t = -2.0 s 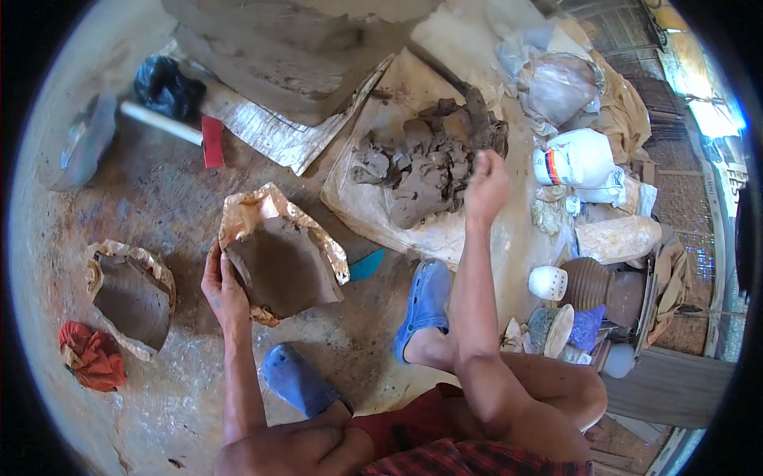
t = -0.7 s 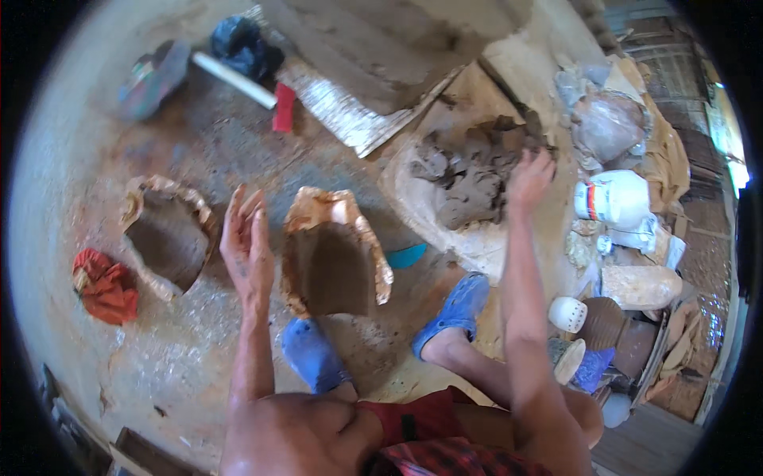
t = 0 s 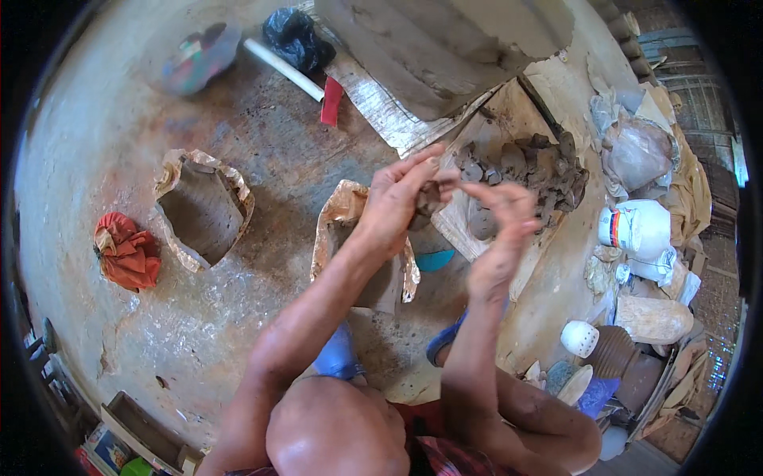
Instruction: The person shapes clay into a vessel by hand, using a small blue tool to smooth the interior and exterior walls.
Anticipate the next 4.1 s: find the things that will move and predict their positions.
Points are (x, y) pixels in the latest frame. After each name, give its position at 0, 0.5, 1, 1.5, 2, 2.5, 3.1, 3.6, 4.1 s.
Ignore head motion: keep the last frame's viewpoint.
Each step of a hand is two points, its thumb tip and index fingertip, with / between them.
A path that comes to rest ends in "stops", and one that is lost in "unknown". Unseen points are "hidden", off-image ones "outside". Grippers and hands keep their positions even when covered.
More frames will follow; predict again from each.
clay-lined plaster mold half: (361, 250) (361, 250) (361, 250) (361, 250) (363, 251) (313, 255) (334, 256) stops
lump of gray clay: (426, 205) (431, 214) (437, 225) (416, 223) (478, 177) (421, 160) (374, 139) (346, 129) (376, 195)
left hand: (446, 164)/(450, 151) (443, 185)/(443, 131) (434, 180)/(435, 146) (415, 164)/(412, 131) (321, 224)/(327, 220) (260, 269)/(269, 256) (280, 264)/(284, 249) (286, 258)/(289, 242) (291, 254)/(293, 239)
right hand: (512, 223)/(481, 173) (496, 232)/(493, 144) (541, 232)/(533, 136) (474, 197)/(490, 129) (469, 175)/(496, 142) (421, 179)/(435, 149) (332, 170)/(341, 116) (345, 183)/(350, 129) (364, 168)/(363, 139)

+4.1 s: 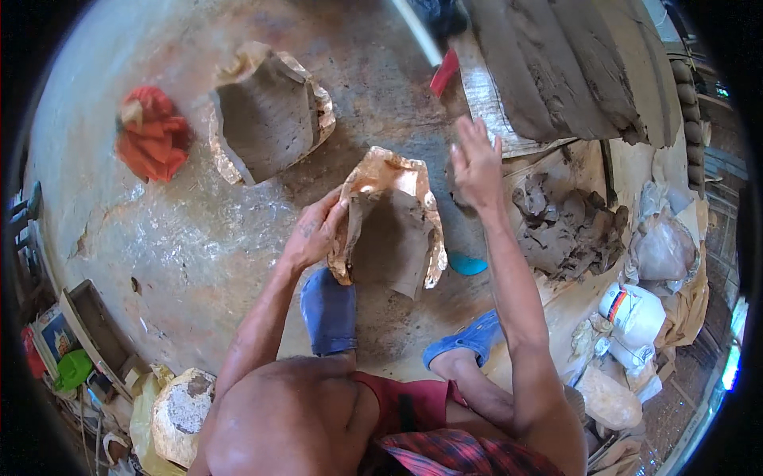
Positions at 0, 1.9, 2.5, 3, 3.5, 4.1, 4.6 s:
clay-lined plaster mold half: (387, 223) (393, 222) (387, 223) (404, 223) stops
lump of gray clay: (455, 181) (404, 179) hidden hidden hidden hidden hidden
left hand: (346, 201)/(351, 186) (347, 176)/(345, 159) (358, 201)/(360, 183) (362, 198)/(365, 181) (359, 200)/(360, 180) (370, 194)/(367, 175) (368, 194)/(369, 176)
right hand: (455, 149)/(464, 120) (503, 139)/(498, 75) (450, 137)/(475, 90) (418, 207)/(418, 157) (406, 207)/(422, 170) (414, 207)/(425, 165) (425, 167)/(424, 159)

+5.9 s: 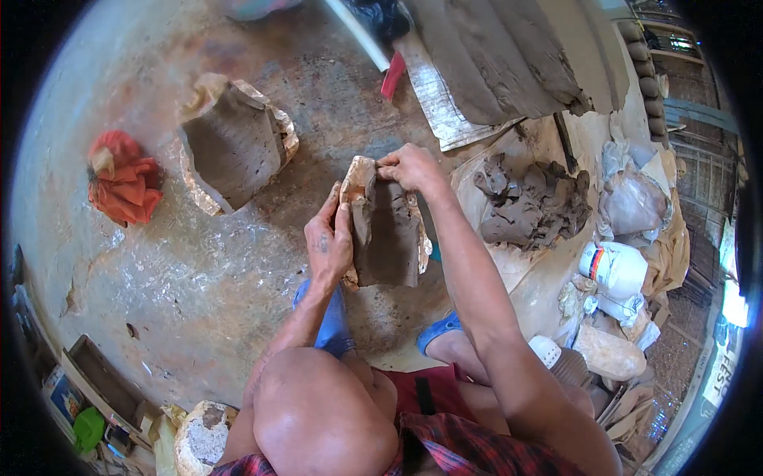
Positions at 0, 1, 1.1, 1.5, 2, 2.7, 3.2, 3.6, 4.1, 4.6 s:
clay-lined plaster mold half: (385, 223) (383, 228) (384, 227) (376, 230) (375, 230) (376, 230) (384, 227) (381, 227) (378, 218) (370, 192)
small blue scraper tool: (435, 251) (435, 251) (435, 251) (435, 251) (435, 251) (435, 251) (435, 251) (435, 251) (444, 250) (454, 251)
left hand: (342, 203)/(338, 186) (345, 205)/(339, 187) (344, 205)/(338, 187) (341, 208)/(335, 189) (335, 204)/(333, 186) (334, 207)/(332, 189) (337, 203)/(335, 185) (334, 207)/(331, 190) (328, 210)/(330, 197) (322, 193)/(322, 179)
right hand: (380, 174)/(379, 162) (394, 190)/(386, 166) (397, 185)/(390, 156) (386, 217)/(390, 168) (385, 218)/(387, 165) (382, 235)/(382, 180) (383, 182)/(386, 151) (385, 169)/(388, 143) (448, 263)/(446, 240) (402, 211)/(432, 200)

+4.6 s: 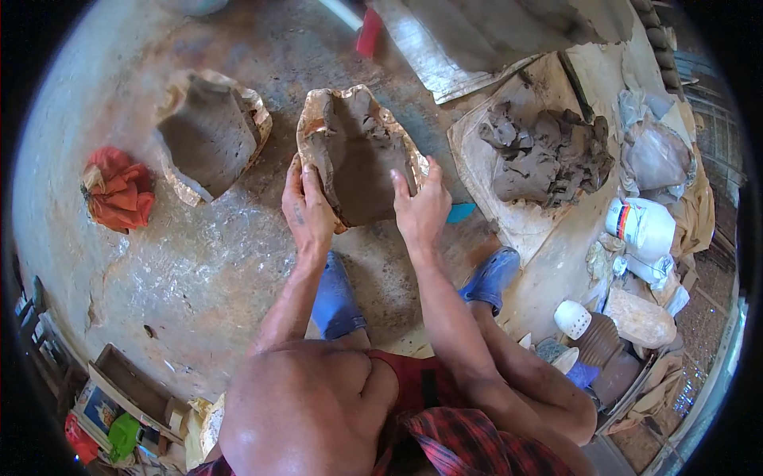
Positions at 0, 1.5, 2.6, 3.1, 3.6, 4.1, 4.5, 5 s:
small blue scraper tool: (461, 212) (461, 212) (455, 222) (357, 142) (339, 149) (336, 187) (365, 193) (546, 209)
flat strip of trimmed clay: hidden hidden hidden (315, 145) (312, 147) (308, 148) (298, 160) hidden
left hand: (307, 167)/(308, 153) (303, 151)/(314, 143) (302, 144)/(293, 126) (325, 147)/(307, 138) (317, 149)/(303, 132) (307, 147)/(302, 129) (286, 154)/(296, 126) (309, 153)/(311, 147)
right hand: (398, 175)/(431, 159) (347, 208)/(346, 193) (460, 228)/(465, 218) (355, 141)/(358, 131) (347, 142)/(344, 142) (333, 173)/(329, 172) (364, 185)/(362, 180) (552, 199)/(552, 201)

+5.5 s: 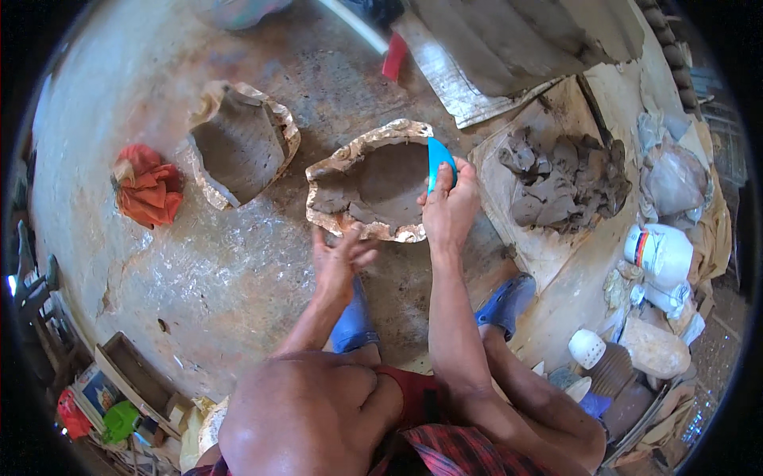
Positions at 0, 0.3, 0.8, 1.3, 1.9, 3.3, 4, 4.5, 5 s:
clay-lined plaster mold half: (376, 182) (372, 184) (371, 188) (391, 182) (363, 191) (392, 180) (394, 183) (394, 180) (402, 182)
small blue scraper tool: (440, 163) (413, 152) (377, 174) (352, 205) (375, 168) (371, 122) (387, 136) (407, 145) (482, 150)
small wad of clay trimmings: hidden hidden hidden (330, 179) (322, 169) hidden hidden (319, 174) (350, 148)
left hand: (353, 225)/(324, 217) (313, 189)/(278, 177) (328, 188)/(317, 171) (328, 186)/(323, 172) (317, 175)/(315, 161) (340, 157)/(343, 152) (369, 150)/(345, 128) (310, 176)/(316, 161) (363, 144)/(359, 138)
right hand: (444, 165)/(444, 165) (419, 146)/(415, 154) (378, 158)/(378, 168) (348, 182)/(349, 192) (377, 148)/(371, 149) (375, 111)/(373, 107) (381, 130)/(378, 128) (406, 134)/(405, 130) (485, 145)/(485, 140)

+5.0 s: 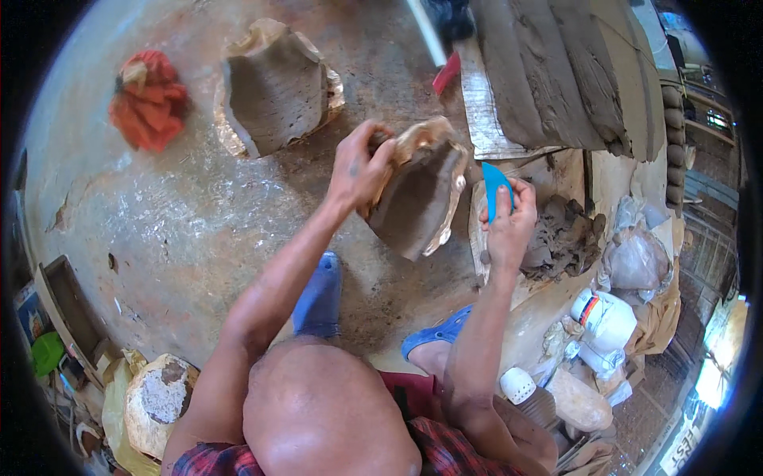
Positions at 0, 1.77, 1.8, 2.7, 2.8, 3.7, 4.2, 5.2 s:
small blue scraper tool: (495, 188) (426, 258) (429, 267) (394, 277) stops
small wad of clay trimmings: (380, 142) (404, 269) (400, 272) hidden hidden hidden (434, 228) hidden
left hand: (396, 143)/(391, 135) (397, 263)/(390, 249) (393, 265)/(387, 251) (421, 180)/(446, 166) (410, 165)/(461, 146) (326, 296)/(431, 100) (343, 181)/(421, 97) (345, 138)/(425, 103)
right hand: (505, 186)/(503, 181) (419, 258)/(420, 243) (422, 268)/(423, 251) (435, 248)/(482, 144) (388, 290)/(454, 153) (416, 303)/(486, 117) (390, 260)/(453, 118) (388, 178)/(454, 96)

